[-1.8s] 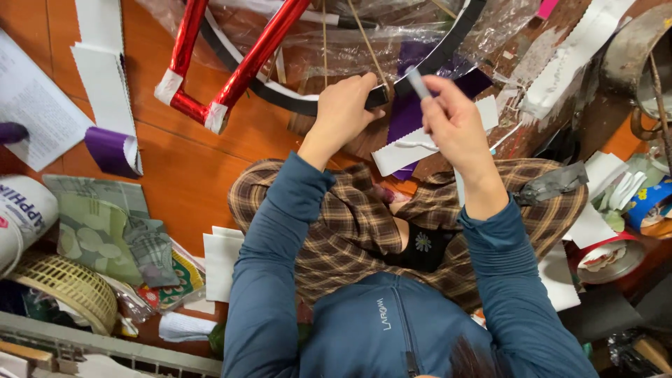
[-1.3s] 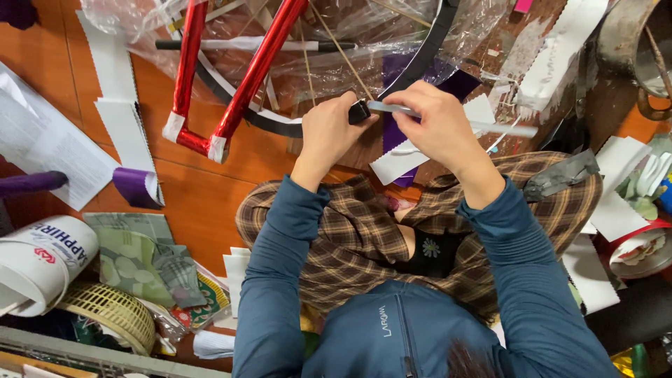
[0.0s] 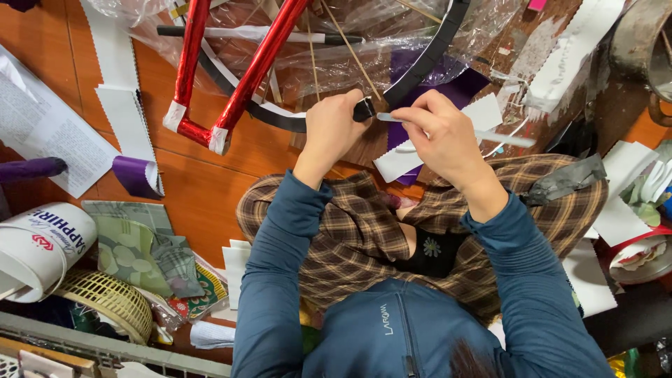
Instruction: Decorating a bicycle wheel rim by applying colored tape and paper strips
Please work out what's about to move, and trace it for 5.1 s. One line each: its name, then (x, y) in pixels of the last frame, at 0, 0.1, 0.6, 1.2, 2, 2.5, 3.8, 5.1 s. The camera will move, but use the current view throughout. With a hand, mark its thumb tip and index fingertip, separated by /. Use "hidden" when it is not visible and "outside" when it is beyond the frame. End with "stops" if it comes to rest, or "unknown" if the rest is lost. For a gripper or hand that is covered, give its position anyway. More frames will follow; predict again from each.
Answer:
translucent white glue stick: (456, 130) (453, 131) (449, 116) (444, 115) (456, 122) (455, 128) hidden (531, 79)
black-rimmed model bicycle wheel: (323, 38) (323, 37) (322, 39) (321, 39) (321, 38) (322, 42) (316, 40) (315, 49)
left hand: (365, 119)/(354, 111) (365, 120)/(353, 112) (359, 124)/(355, 115) (351, 123)/(354, 111) (360, 121)/(356, 110) (362, 121)/(356, 113) (374, 119)/(354, 102) (366, 121)/(360, 97)
right hand: (406, 119)/(393, 118) (404, 119)/(390, 116) (397, 101)/(384, 97) (396, 99)/(383, 94) (401, 104)/(385, 103) (404, 103)/(395, 101) unknown

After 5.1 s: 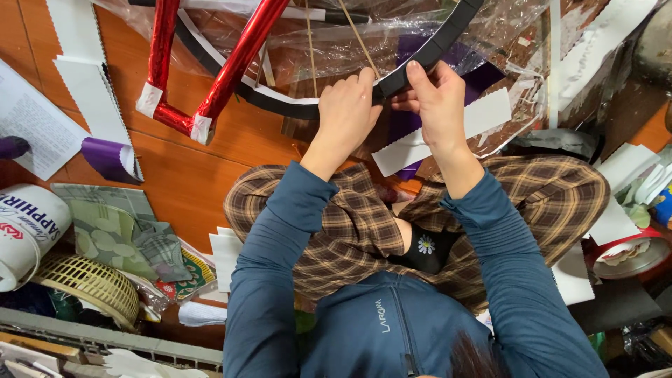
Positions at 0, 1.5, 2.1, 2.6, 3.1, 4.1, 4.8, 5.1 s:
left hand: (372, 106)/(367, 79) (371, 109)/(364, 88) (377, 110)/(382, 94) (379, 86)/(382, 84) (379, 82)/(381, 85) stops
right hand: (413, 67)/(408, 71) (407, 73)/(403, 79) (411, 77)/(405, 76) (408, 76)/(404, 78) (391, 98)/(392, 98) (376, 104)/(382, 86) (381, 102)/(383, 95) (387, 108)/(390, 96)

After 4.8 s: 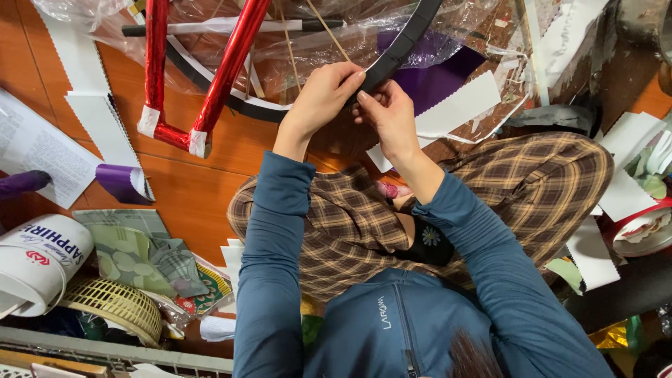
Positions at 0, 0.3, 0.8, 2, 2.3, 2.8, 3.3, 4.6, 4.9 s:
left hand: (358, 78)/(364, 78) (359, 77)/(362, 79) (359, 76)/(361, 79) (355, 75)/(359, 78) (357, 74)/(361, 72) (356, 111)/(345, 81) (354, 102)/(344, 82) (352, 77)/(350, 82) (352, 74)/(348, 81)
right hand: (363, 97)/(364, 90) (369, 103)/(372, 91) (369, 103)/(372, 81) (382, 71)/(380, 79) (383, 71)/(382, 81) (383, 71)/(382, 80) (382, 73)/(381, 80) (382, 71)/(381, 81) (371, 99)/(357, 71)

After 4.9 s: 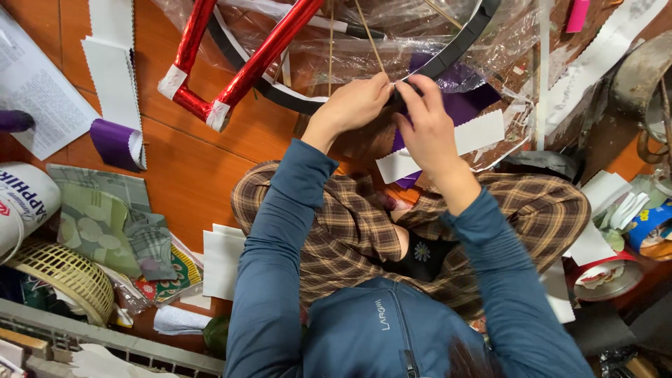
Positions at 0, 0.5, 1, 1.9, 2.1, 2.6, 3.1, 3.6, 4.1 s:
black-rimmed model bicycle wheel: (346, 27) (353, 29) (358, 26) (356, 17) (357, 16) (359, 12) (359, 9) (360, 5) (359, 4)
left hand: (388, 88)/(378, 94) (387, 97)/(383, 99) (392, 97)/(389, 95) (391, 96)/(392, 91) stops

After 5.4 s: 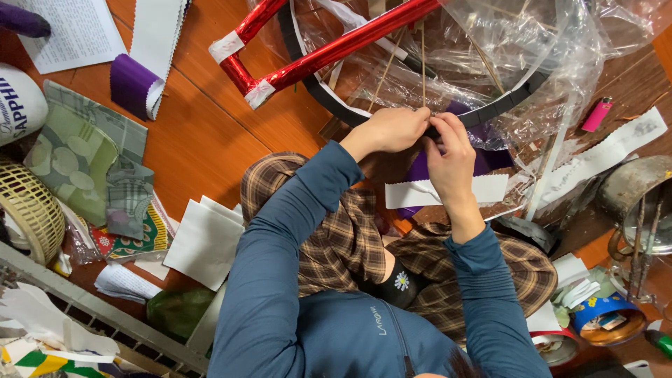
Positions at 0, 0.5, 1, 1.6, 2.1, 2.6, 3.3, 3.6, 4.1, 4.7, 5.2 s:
black-rimmed model bicycle wheel: (420, 42) (417, 54) (418, 62) (413, 63) (414, 67) (417, 65) (415, 64) (416, 60) (413, 40) (412, 48) (411, 69)
left hand: (423, 124)/(420, 121) (420, 126)/(417, 124) (421, 126)/(414, 126) (428, 127)/(409, 135) (417, 126)/(405, 134) (421, 115)/(406, 128) (424, 118)/(411, 130) (424, 123)/(428, 116) (409, 132)/(413, 126) (414, 136)/(419, 131) (397, 160)/(394, 126)
right hand: (425, 135)/(431, 117) (421, 135)/(428, 119) (428, 141)/(435, 121) (446, 134)/(437, 140) (447, 136)/(436, 142) (452, 137)/(435, 136) (438, 136)/(426, 140) (428, 139)/(424, 133) (421, 132)/(424, 131) (427, 137)/(430, 141) (446, 134)/(440, 139)

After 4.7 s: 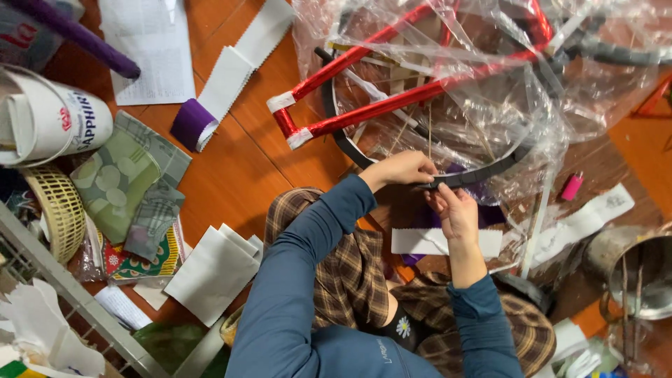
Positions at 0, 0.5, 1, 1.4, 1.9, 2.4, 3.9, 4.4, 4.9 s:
dark gray paper strip: (522, 288) (522, 288) (522, 288) (522, 288) (522, 288) (522, 288) (522, 288) (513, 240) (547, 274)
black-rimmed model bicycle wheel: (425, 105) (425, 121) (423, 120) (427, 118) (428, 115) (450, 114) stops
left hand: (430, 180)/(435, 177) (414, 201)/(412, 171) (411, 189)/(413, 173) (416, 187)/(420, 167) (415, 184)/(426, 165) (475, 205)/(491, 233) (419, 246)/(418, 245) (381, 203)/(383, 197) (390, 210)/(393, 205)
right hand: (442, 182)/(445, 186) (459, 179)/(454, 184) (459, 176)/(453, 179) (464, 174)/(456, 175) (469, 175)/(455, 176) (447, 223)/(439, 217) (442, 250)/(443, 252) (502, 246)/(492, 245) (541, 274)/(555, 270)

